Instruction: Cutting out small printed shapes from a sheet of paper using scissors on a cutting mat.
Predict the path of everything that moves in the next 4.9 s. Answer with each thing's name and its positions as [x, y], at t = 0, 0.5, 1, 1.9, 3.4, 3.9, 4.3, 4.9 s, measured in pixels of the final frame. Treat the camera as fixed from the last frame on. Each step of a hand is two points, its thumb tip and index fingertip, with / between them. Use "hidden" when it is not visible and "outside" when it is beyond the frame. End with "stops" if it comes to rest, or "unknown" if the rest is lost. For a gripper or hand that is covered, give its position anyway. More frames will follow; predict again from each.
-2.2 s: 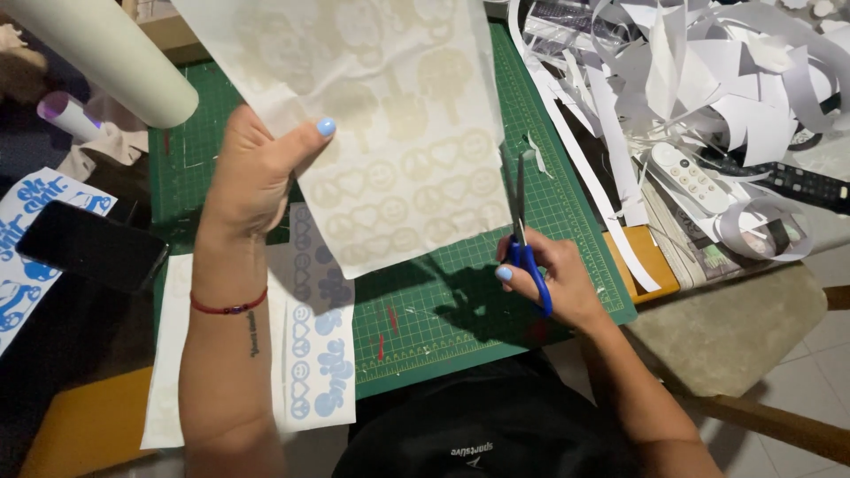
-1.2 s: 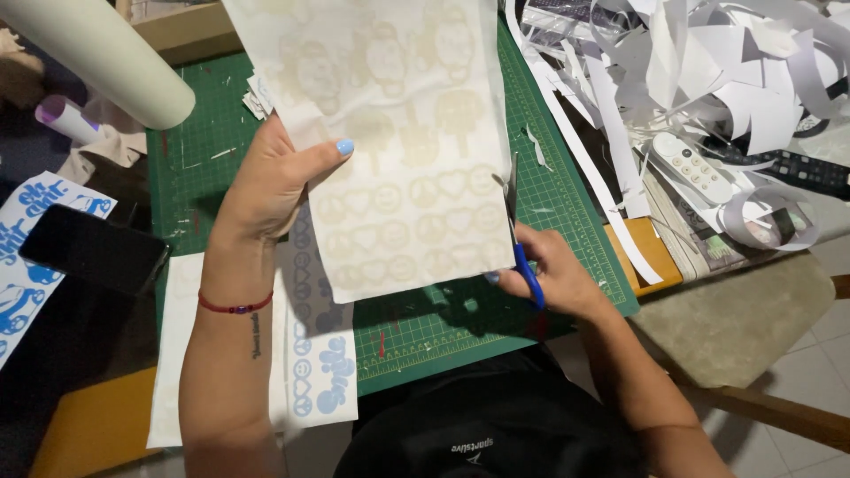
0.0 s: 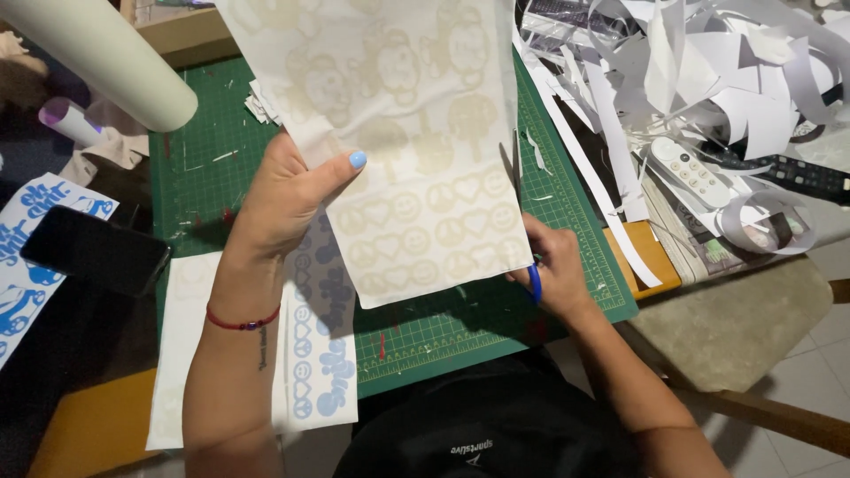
blue-handled scissors: [522, 223] [526, 213] [529, 209] [539, 198] [568, 169] [579, 160] [581, 167] [623, 105]
large sheet with beige printed shapes: [398, 117] [410, 130] [407, 135] [432, 159] [486, 212] [492, 217] [494, 236] [480, 220]
thin white paper offcut strip: hidden hidden hidden hidden [597, 85] [607, 97] [612, 107] [657, 56]
left hand: [369, 165]/[370, 133] [371, 176]/[375, 143] [379, 181]/[384, 141] [391, 207]/[392, 154] [416, 247]/[428, 207] [418, 257]/[433, 222] [419, 271]/[437, 238] [418, 244]/[427, 208]
right hand: [487, 255]/[499, 246] [485, 243]/[492, 232] [492, 240]/[498, 243] [501, 232]/[506, 232] [521, 217]/[528, 213] [531, 212]/[534, 209] [534, 204]/[541, 204] [584, 125]/[591, 139]

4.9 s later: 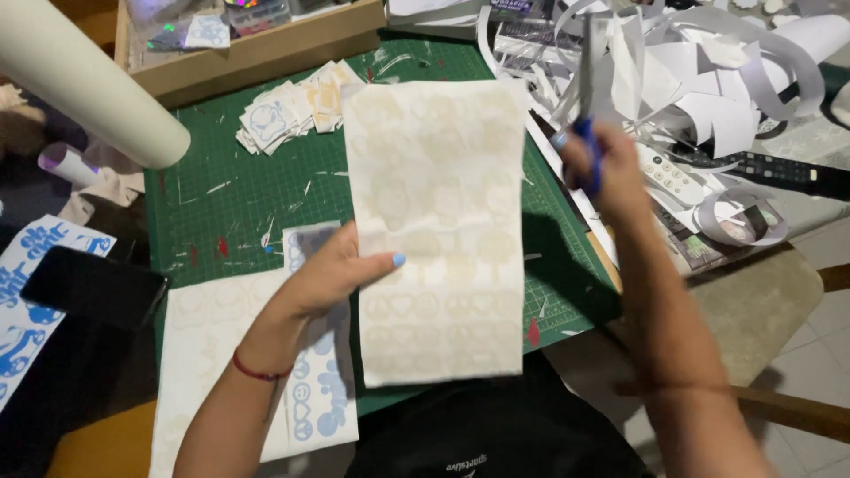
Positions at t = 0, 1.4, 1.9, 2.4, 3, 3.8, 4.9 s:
blue-handled scissors: [586, 119] [649, 53] [622, 77] [768, 104] [661, 144] [362, 112] [429, 127]
large sheet with beige printed shapes: [438, 232] [404, 222] [400, 233] [400, 233] [400, 233] [389, 236] [424, 268]
thin white paper offcut strip: [611, 73] hidden hidden [588, 3] hidden hidden hidden
left hand: [402, 262]/[409, 227] [353, 221]/[336, 177] [536, 111]/[532, 56] [583, 39]/outside unknown
right hand: [552, 140]/[561, 152] [676, 35]/[616, 53] [671, 66]/[577, 79] [846, 143]/[690, 97] [644, 205]/[591, 174] [382, 125]/[373, 105] [433, 154]/[425, 139]

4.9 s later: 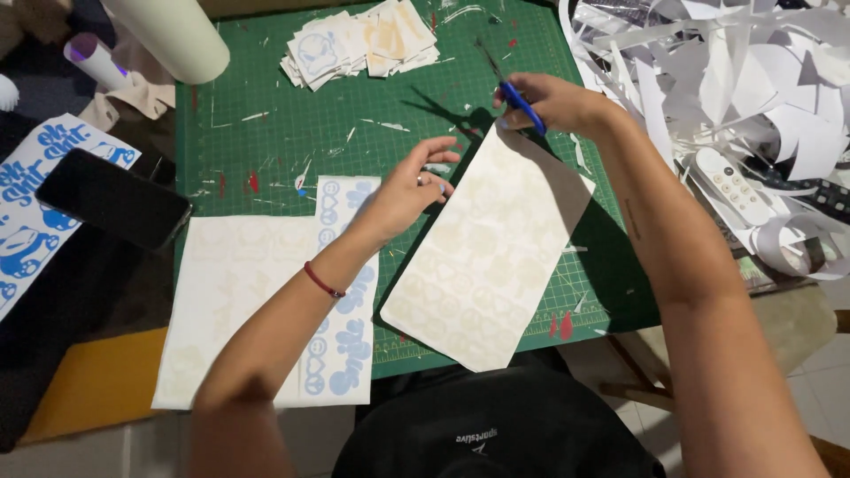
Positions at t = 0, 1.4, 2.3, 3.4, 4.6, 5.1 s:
blue-handled scissors: [506, 90] [675, 17] [585, 21] hidden outside outside
large sheet with beige printed shapes: [489, 242] [519, 212] [530, 209] [610, 72] [476, 4] [471, 60]
left hand: [441, 183]/[456, 142] [478, 151]/[497, 146] [486, 148]/[506, 148] [425, 131]/[429, 130] [338, 50]/[342, 50] [356, 67]/[373, 54]
right hand: [505, 121]/[497, 102] [644, 32]/outside [559, 72]/[556, 32] unknown

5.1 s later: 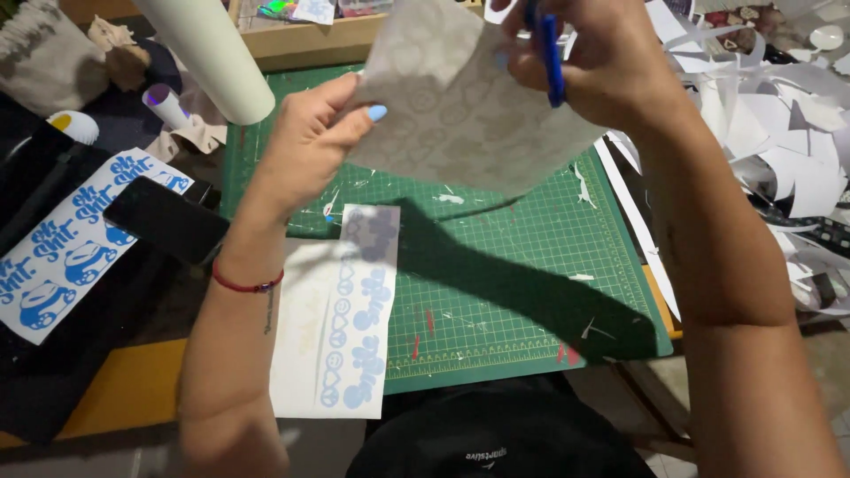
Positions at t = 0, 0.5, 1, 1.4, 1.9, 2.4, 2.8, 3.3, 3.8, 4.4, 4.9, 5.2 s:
blue-handled scissors: [547, 40] [698, 95] [465, 225] [477, 211] [488, 209] [494, 209] [498, 212] [509, 205] [510, 218] [492, 243] [498, 227] [503, 218]
large sheet with beige printed shapes: [471, 106] [430, 50] [489, 55] [512, 65] [515, 60] [500, 60] [516, 58] [545, 67] [540, 90] [562, 124] [564, 112] [579, 125]
left hand: [380, 111]/[395, 102] [303, 74]/[308, 45] [321, 67]/[313, 26] [351, 85]/[354, 51] [363, 91]/[369, 63] [370, 95]/[367, 49] [372, 96]/[369, 44] [396, 113]/[401, 73] [369, 128]/[389, 97] [389, 141]/[400, 109] [402, 144]/[419, 124] [418, 143]/[436, 121]
right hand: [521, 62]/[512, 32] [610, 104]/[619, 63] [442, 266]/[445, 233] [450, 252]/[449, 226] [457, 254]/[455, 224] [460, 253]/[472, 241] [461, 249]/[476, 246] [472, 245]/[483, 230] [471, 251]/[491, 245] [468, 278]/[469, 249] [474, 266]/[472, 244] [471, 253]/[491, 249]

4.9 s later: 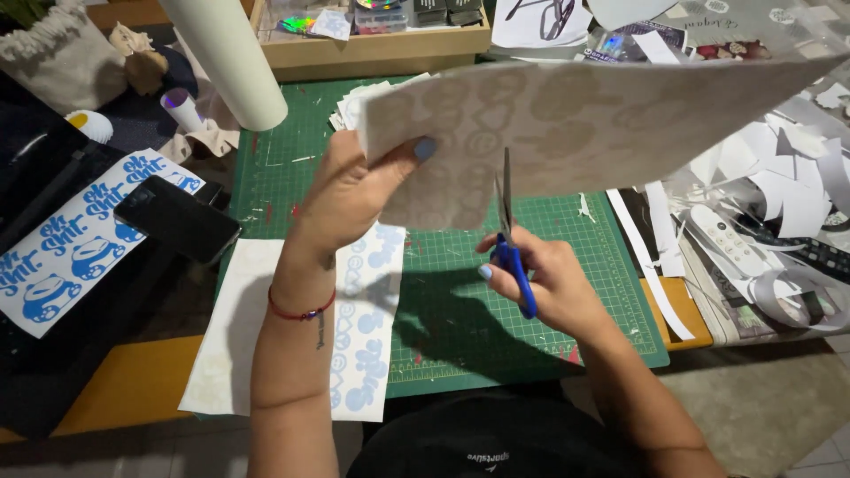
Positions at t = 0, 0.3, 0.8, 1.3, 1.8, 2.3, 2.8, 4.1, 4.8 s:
blue-handled scissors: [507, 236] [511, 228] [528, 222] [531, 217] [542, 212] [552, 198] [517, 193] [533, 156] [516, 163]
large sheet with beige printed shapes: [571, 130] [585, 143] [595, 132] [596, 133] [620, 145] [646, 150] [560, 141] [505, 175] [505, 175]
small sheet piece with beige peace signs and hearts: hidden hidden hidden hidden hidden [489, 191] [471, 165] [447, 234] [449, 240]
left hand: [424, 152]/[440, 134] [440, 151]/[457, 131] [454, 164]/[468, 142] [458, 170]/[475, 152] [466, 186]/[484, 169] [472, 187]/[491, 180] [472, 156]/[475, 154] [450, 220]/[422, 194] [449, 256]/[451, 214]
right hand: [483, 272]/[481, 252] [480, 260]/[499, 258] [479, 258]/[504, 247] [487, 256]/[509, 254] [489, 247]/[516, 244] [498, 234]/[519, 231] [493, 186]/[479, 176] [541, 195]/[549, 135] [465, 259]/[455, 230]

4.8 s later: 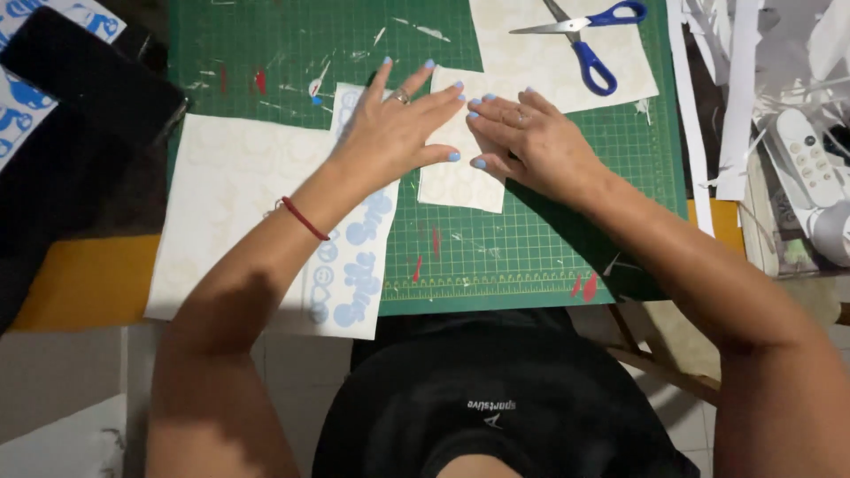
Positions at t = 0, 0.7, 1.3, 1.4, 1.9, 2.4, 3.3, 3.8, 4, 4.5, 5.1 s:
left hand: [459, 157]/[465, 98] [456, 166]/[441, 51] [445, 172]/[454, 115] [446, 174]/[455, 104] [446, 192]/[446, 78] [444, 180]/[456, 136] [450, 165]/[462, 123] [454, 183]/[460, 100] [455, 186]/[452, 79] [451, 200]/[428, 88] [432, 176]/[445, 171]
right hand: [478, 162]/[470, 123] [472, 169]/[480, 66] [462, 179]/[456, 133] [460, 182]/[452, 121] [460, 187]/[463, 79] [461, 183]/[453, 156] [471, 158]/[460, 141] [469, 187]/[463, 118] [470, 187]/[474, 83] [485, 91]/[471, 50] [514, 39]/[498, 30]

